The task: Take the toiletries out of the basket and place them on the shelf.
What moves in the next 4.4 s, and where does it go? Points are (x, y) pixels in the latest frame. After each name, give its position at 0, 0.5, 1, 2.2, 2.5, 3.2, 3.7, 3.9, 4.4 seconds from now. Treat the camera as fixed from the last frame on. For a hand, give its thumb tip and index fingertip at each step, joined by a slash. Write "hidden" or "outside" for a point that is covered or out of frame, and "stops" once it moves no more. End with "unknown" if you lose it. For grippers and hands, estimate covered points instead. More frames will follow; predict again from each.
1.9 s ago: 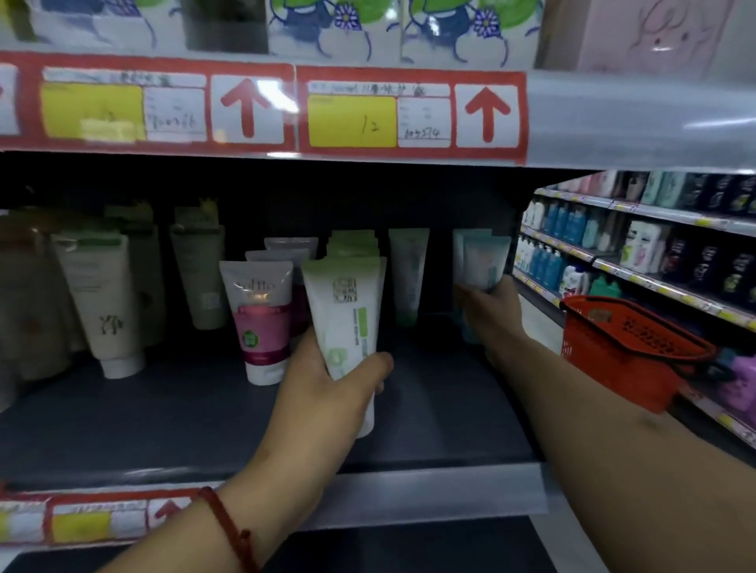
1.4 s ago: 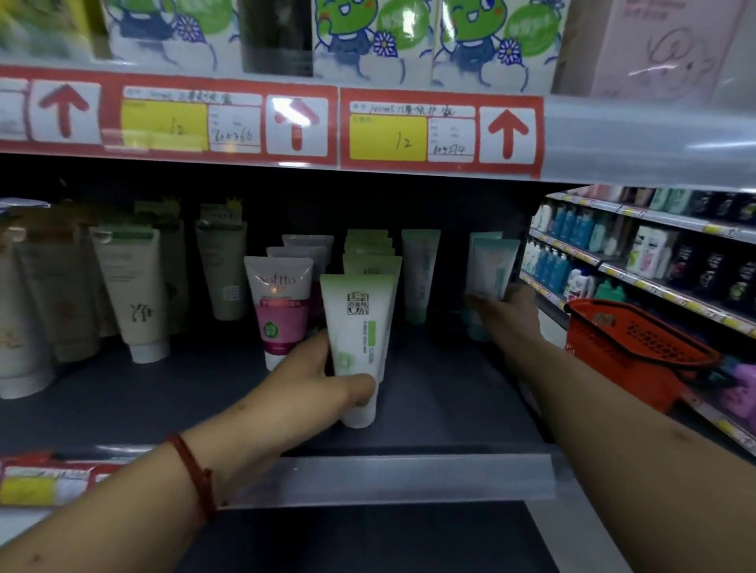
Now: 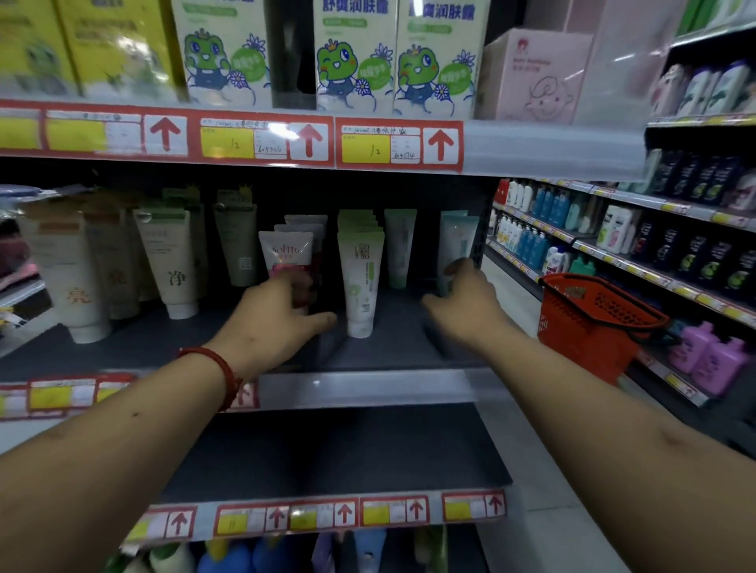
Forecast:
left hand: (335, 318)/(312, 287) (217, 541)/(202, 458) outside outside outside outside outside outside outside
right hand: (426, 298)/(448, 276) (265, 556)/(278, 462) outside outside outside outside outside outside outside

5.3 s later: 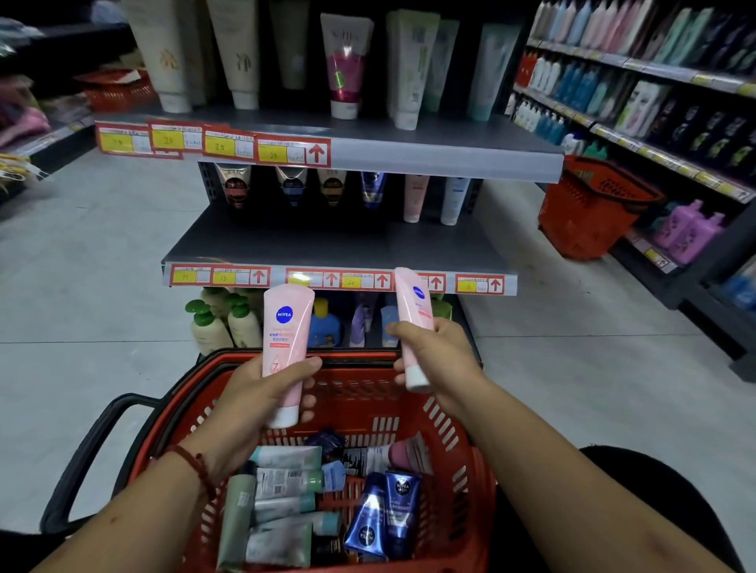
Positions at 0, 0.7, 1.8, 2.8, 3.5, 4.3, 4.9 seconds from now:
pink Nivea tube: (285, 351) (352, 257) (359, 207) (423, 204) stops
pink Nivea tube: (415, 327) (442, 232) (418, 196) (421, 166) hidden hidden hidden
left hand: (320, 362)/(311, 359) (378, 276)/(365, 271) (370, 230)/(362, 214) (423, 230)/(407, 212) (337, 319)/(328, 275) (306, 520)/(288, 489) (326, 527)/(318, 525)
right hand: (389, 333)/(407, 327) (418, 234)/(449, 233) (411, 217)/(442, 202) (452, 232)/(465, 224) (348, 342)/(359, 297) (379, 536)/(383, 482) (394, 511)/(408, 495)

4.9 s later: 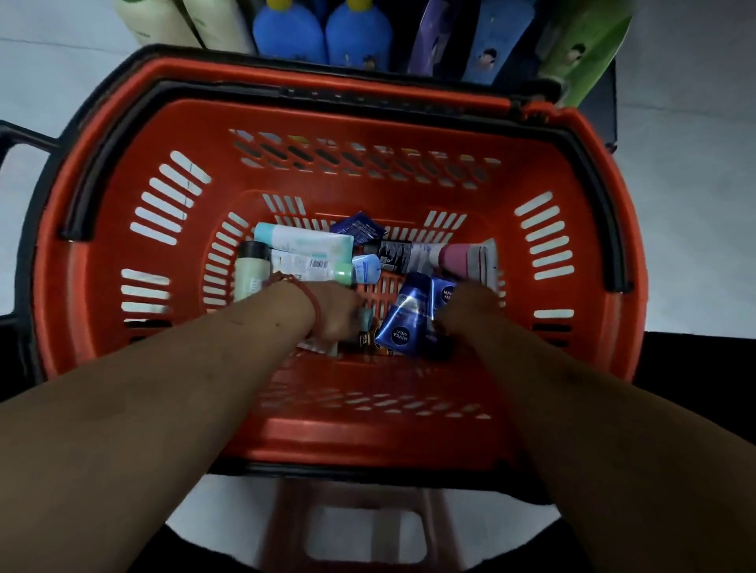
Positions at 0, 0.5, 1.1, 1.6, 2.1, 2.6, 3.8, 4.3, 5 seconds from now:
blue Nivea Men tube: (404, 317) (404, 314) (370, 207) outside outside outside outside outside outside
blue Nivea Men tube: (441, 310) (440, 304) (456, 230) (525, 62) outside outside outside outside outside
left hand: (355, 329)/(346, 323) (413, 300)/(399, 295) (379, 221)/(369, 204) outside outside outside outside outside outside
right hand: (437, 320)/(456, 304) (429, 314)/(463, 294) (439, 204)/(437, 209) (495, 1)/(491, 39) outside outside outside outside outside

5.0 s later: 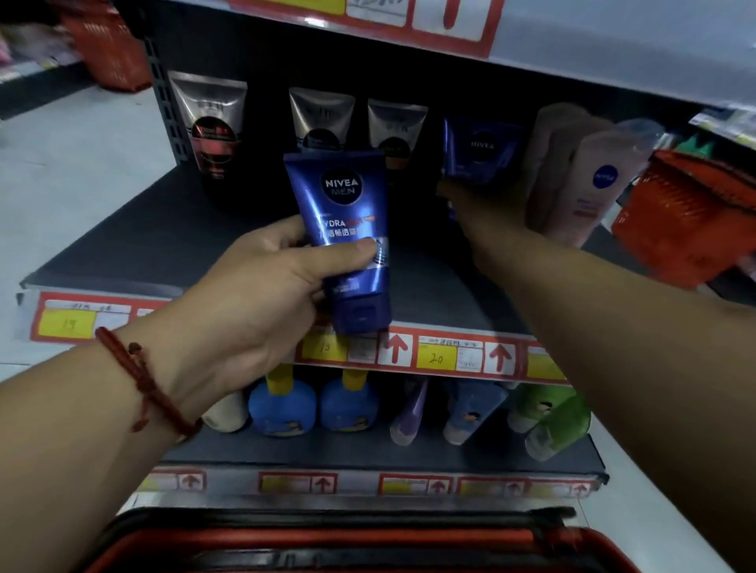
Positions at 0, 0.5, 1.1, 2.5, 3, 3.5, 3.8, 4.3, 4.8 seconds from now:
blue Nivea Men tube: (346, 236) (395, 193) (497, 197) (504, 180) stops
blue Nivea Men tube: (480, 160) (477, 174) (492, 127) hidden hidden hidden hidden hidden hidden
left hand: (373, 252)/(373, 226) (417, 221)/(405, 180) (504, 223)/(493, 179) (422, 354)/(395, 246) outside outside outside outside outside
right hand: (427, 179)/(457, 171) (429, 227)/(474, 202) (591, 365)/(606, 301) (508, 447)/(515, 301) outside outside outside outside outside

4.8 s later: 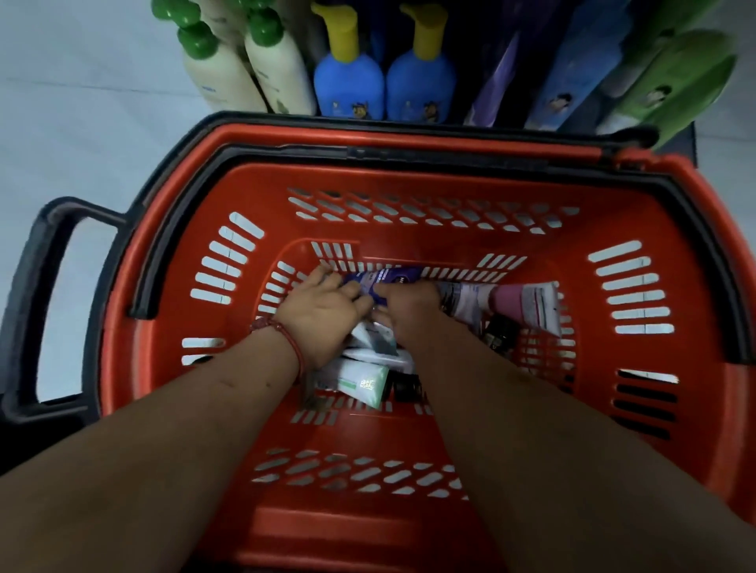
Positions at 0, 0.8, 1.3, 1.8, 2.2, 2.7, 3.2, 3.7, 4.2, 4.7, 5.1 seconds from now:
blue Nivea Men tube: (384, 281) (587, 218) outside outside outside outside outside outside stops
pale tube with teal cap: (358, 317) (383, 239) outside outside outside outside hidden hidden hidden hidden hidden
left hand: (341, 323)/(369, 293) (455, 225)/(425, 236) outside outside outside outside unknown
right hand: (374, 289)/(383, 284) (659, 201)/(591, 200) unknown

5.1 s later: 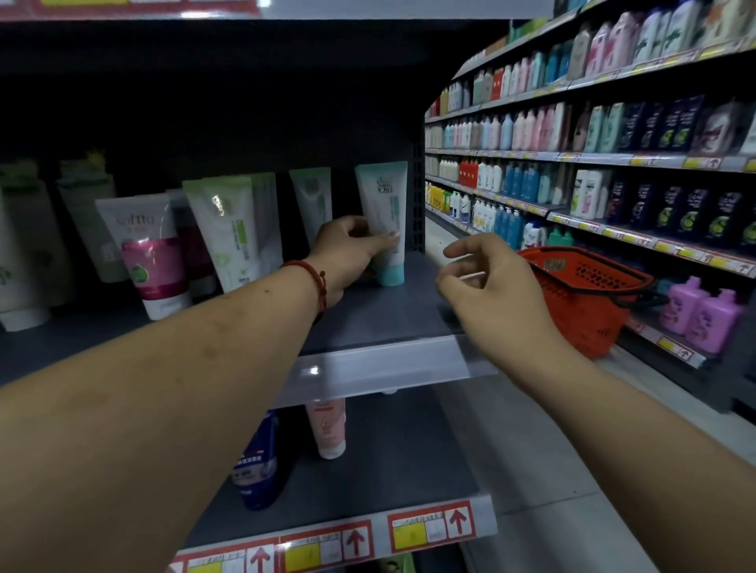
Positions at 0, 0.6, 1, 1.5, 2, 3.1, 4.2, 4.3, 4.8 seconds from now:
left hand: (398, 236)/(384, 226) (289, 317)/(276, 277) outside outside outside outside outside outside outside
right hand: (444, 279)/(445, 254) (353, 330)/(373, 283) outside outside outside outside outside outside outside

